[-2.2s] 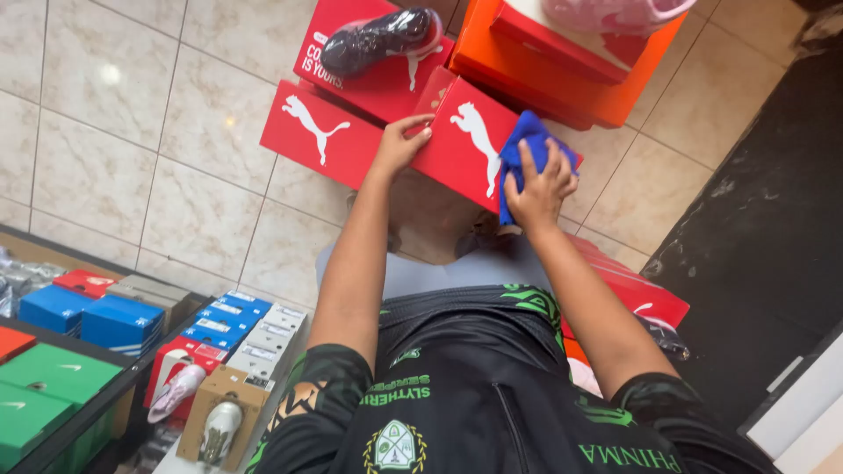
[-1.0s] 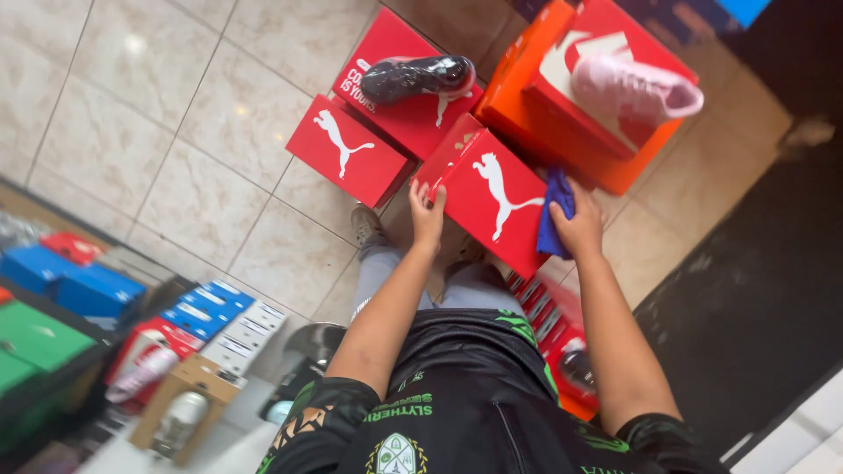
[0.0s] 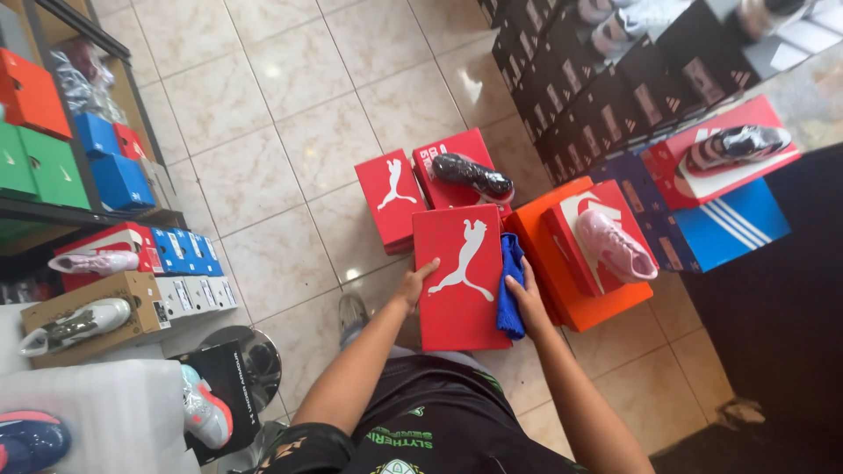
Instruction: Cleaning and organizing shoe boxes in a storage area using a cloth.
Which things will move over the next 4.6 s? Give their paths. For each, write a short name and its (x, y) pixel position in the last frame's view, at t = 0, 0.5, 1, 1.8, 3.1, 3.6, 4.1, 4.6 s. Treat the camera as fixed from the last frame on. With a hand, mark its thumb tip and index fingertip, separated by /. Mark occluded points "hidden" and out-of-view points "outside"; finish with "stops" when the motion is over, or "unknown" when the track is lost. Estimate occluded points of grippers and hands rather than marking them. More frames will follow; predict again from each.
blue cleaning cloth: (510, 286) (504, 275) (504, 280) (519, 241) (541, 315) (529, 309) (510, 285) (493, 264)
red Puma shoe box with white logo: (461, 276) (448, 261) (446, 264) (461, 260) (466, 226) (485, 255) (515, 263) (509, 291)
left hand: (446, 262)/(433, 256) (419, 242)/(427, 243) (420, 244)/(425, 244) (436, 237)/(430, 227) (439, 220)/(420, 215) (474, 257)/(455, 249) (476, 262)/(451, 253) (515, 285)/(517, 264)
right hand: (504, 275)/(520, 252) (499, 271)/(509, 243) (493, 269)/(507, 247) (502, 231)/(520, 207) (547, 312)/(573, 302) (525, 309)/(547, 297) (505, 293)/(524, 269) (518, 310)/(549, 290)

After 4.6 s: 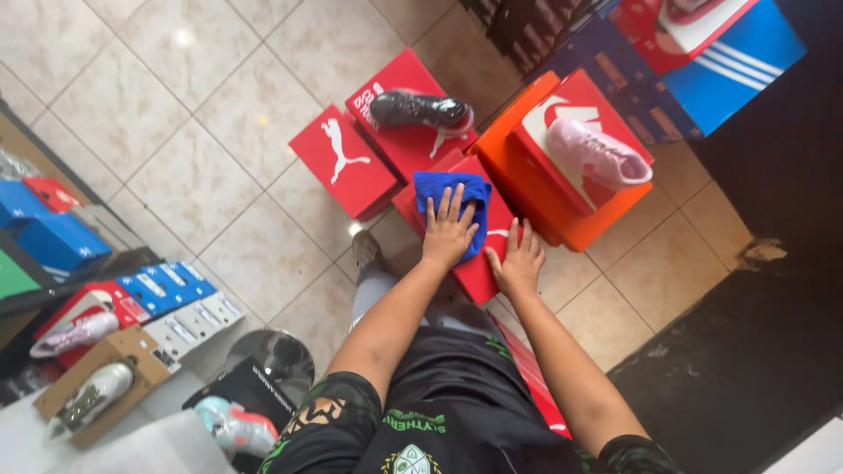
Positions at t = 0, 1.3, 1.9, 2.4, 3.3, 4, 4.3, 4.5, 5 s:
blue cleaning cloth: (452, 207) (476, 233) (533, 150) (527, 130) (531, 144) (559, 182) (529, 129) (545, 180) (367, 246)
red Puma shoe box with white logo: (474, 230) (468, 237) (492, 190) (489, 192) (489, 187) (489, 188) (494, 189) (495, 182) (489, 196)
left hand: (478, 223)/(476, 201) (475, 232)/(466, 206) (558, 183)/(545, 154) (557, 154)/(541, 129) (542, 179)/(530, 162) (574, 220)/(566, 202) (543, 152)/(534, 128) (539, 202)/(535, 195) (397, 229)/(378, 234)
right hand: (488, 248)/(514, 219) (543, 249)/(526, 230) (607, 244)/(604, 197) (613, 231)/(599, 184) (611, 229)/(595, 188) (612, 225)/(587, 192) (607, 227)/(591, 190) (607, 224)/(598, 183) (467, 276)/(468, 245)

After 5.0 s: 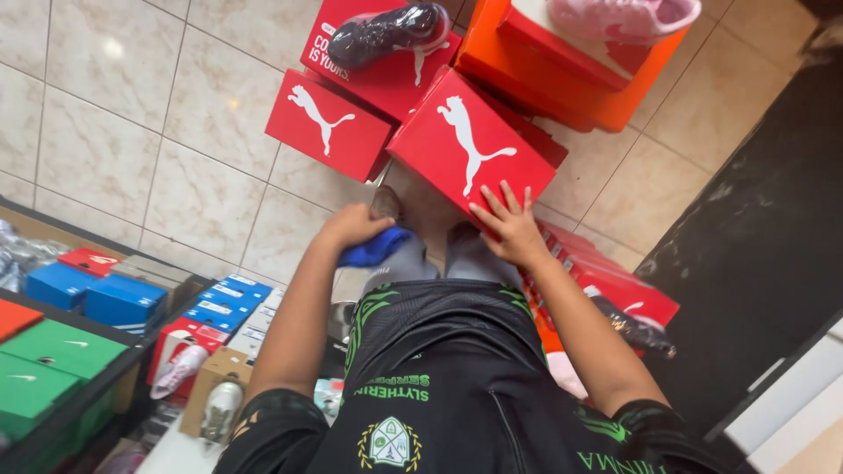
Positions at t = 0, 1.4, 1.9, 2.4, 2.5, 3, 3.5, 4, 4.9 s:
blue cleaning cloth: (375, 246) (574, 260) (546, 255) (535, 251) (536, 250) (577, 254) (540, 248) (537, 253) (555, 280)
red Puma shoe box with white logo: (472, 149) (641, 250) (602, 245) (583, 244) (579, 242) (593, 226) (584, 223) (574, 233) (572, 267)
left hand: (395, 220)/(381, 230) (589, 243)/(587, 238) (555, 238)/(543, 245) (546, 243)/(549, 237) (545, 237)/(539, 228) (582, 236)/(579, 236) (543, 233)/(537, 233) (541, 235)/(545, 228) (538, 272)/(543, 257)
right hand: (481, 234)/(470, 206) (677, 258)/(681, 254) (640, 250)/(638, 252) (608, 248)/(620, 249) (604, 248)/(617, 249) (590, 240)/(591, 235) (603, 233)/(612, 227) (595, 241)/(602, 236) (573, 310)/(564, 273)

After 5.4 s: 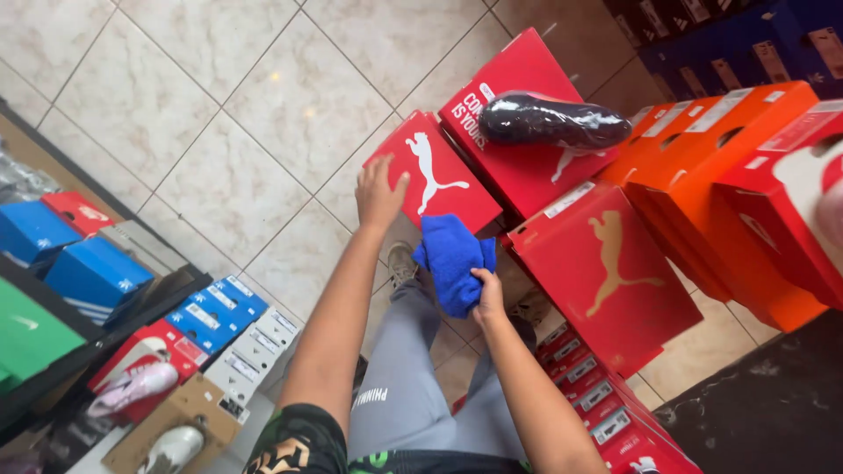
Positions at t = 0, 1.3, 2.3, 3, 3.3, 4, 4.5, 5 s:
blue cleaning cloth: (454, 261) (568, 345) (597, 304) (586, 253) (642, 282) (649, 249) (674, 266) (698, 292)
red Puma shoe box with white logo: (432, 178) (543, 243) (560, 246) (588, 268) (587, 239) (572, 240) stops
left hand: (405, 176)/(391, 155) (530, 278)/(497, 247) (537, 258)/(540, 231) (539, 254)/(550, 236) (543, 237)/(547, 222) (584, 266)/(574, 219) stops
right hand: (472, 266)/(475, 259) (594, 367)/(591, 349) (579, 318)/(584, 290) (549, 268)/(572, 236) (602, 291)/(641, 261) (638, 249)/(654, 211) (654, 262)/(652, 226) (688, 286)/(688, 263)

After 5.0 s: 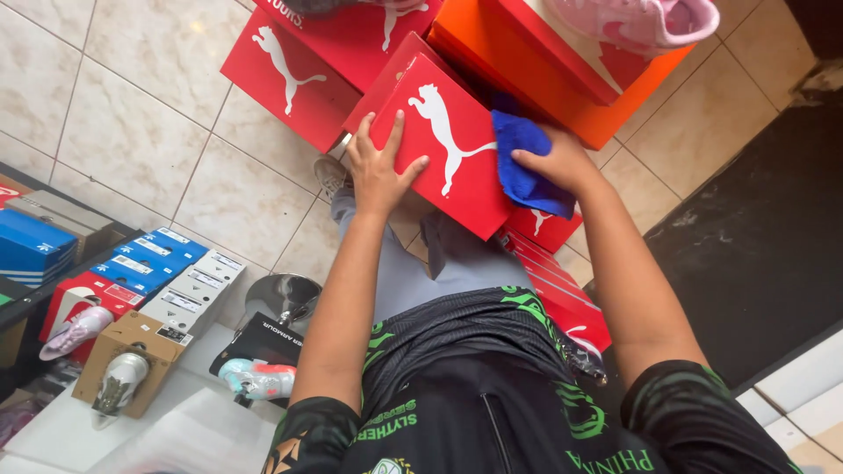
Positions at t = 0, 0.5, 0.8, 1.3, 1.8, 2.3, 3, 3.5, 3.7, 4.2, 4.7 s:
blue cleaning cloth: (529, 161) (444, 105) (458, 122) (415, 99) (363, 112) (381, 90) (360, 144) (397, 165) (366, 137) (430, 234) (434, 147)
red Puma shoe box with white logo: (445, 145) (457, 154) (439, 138) (448, 154) (444, 156) (439, 159) (441, 152) (447, 148) (453, 152) (449, 155) (426, 147)
left hand: (427, 156)/(399, 113) (426, 160)/(402, 116) (406, 144)/(390, 106) (447, 153)/(442, 105) (385, 114)/(373, 101) (399, 90)/(387, 78) (367, 133)/(341, 134) (405, 154)/(377, 159) (372, 128)/(346, 132) (436, 216)/(426, 211) (405, 176)/(411, 142)
right hand: (516, 155)/(521, 134) (440, 103)/(453, 73) (444, 149)/(460, 99) (452, 141)/(473, 101) (426, 154)/(464, 109) (426, 156)/(464, 113) (430, 150)/(469, 106) (436, 150)/(476, 103) (438, 150)/(479, 104) (437, 151)/(477, 107) (422, 169)/(436, 128)

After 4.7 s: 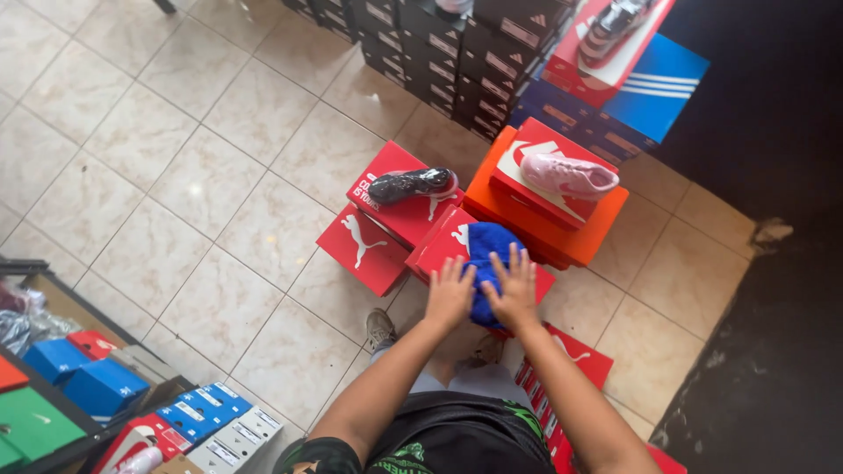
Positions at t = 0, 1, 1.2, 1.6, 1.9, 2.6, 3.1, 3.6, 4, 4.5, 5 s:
blue cleaning cloth: (491, 266) (508, 280) (479, 277) (532, 295) (511, 313) (518, 308) (549, 319) (542, 275) (499, 227) (501, 217) (495, 213)
red Puma shoe box with white logo: (485, 267) (475, 272) (478, 276) (475, 268) (478, 264) (479, 258) (495, 263) (510, 260) (504, 260) (511, 251) (511, 243)
left hand: (471, 290)/(473, 266) (428, 296)/(444, 277) (432, 302)/(444, 277) (429, 302)/(442, 273) (431, 299)/(444, 270) (428, 263)/(422, 242) (442, 251)/(437, 237) (473, 195)/(479, 189) (468, 184)/(474, 169) (471, 170)/(481, 162) (465, 168)/(475, 160)
right hand: (484, 282)/(491, 253) (478, 289)/(495, 263) (452, 299)/(458, 270) (527, 278)/(541, 279) (518, 294)/(525, 299) (528, 290)/(529, 295) (558, 292)/(561, 300) (521, 275)/(561, 280) (464, 232)/(486, 211) (462, 225)/(478, 201) (459, 221)/(469, 203)

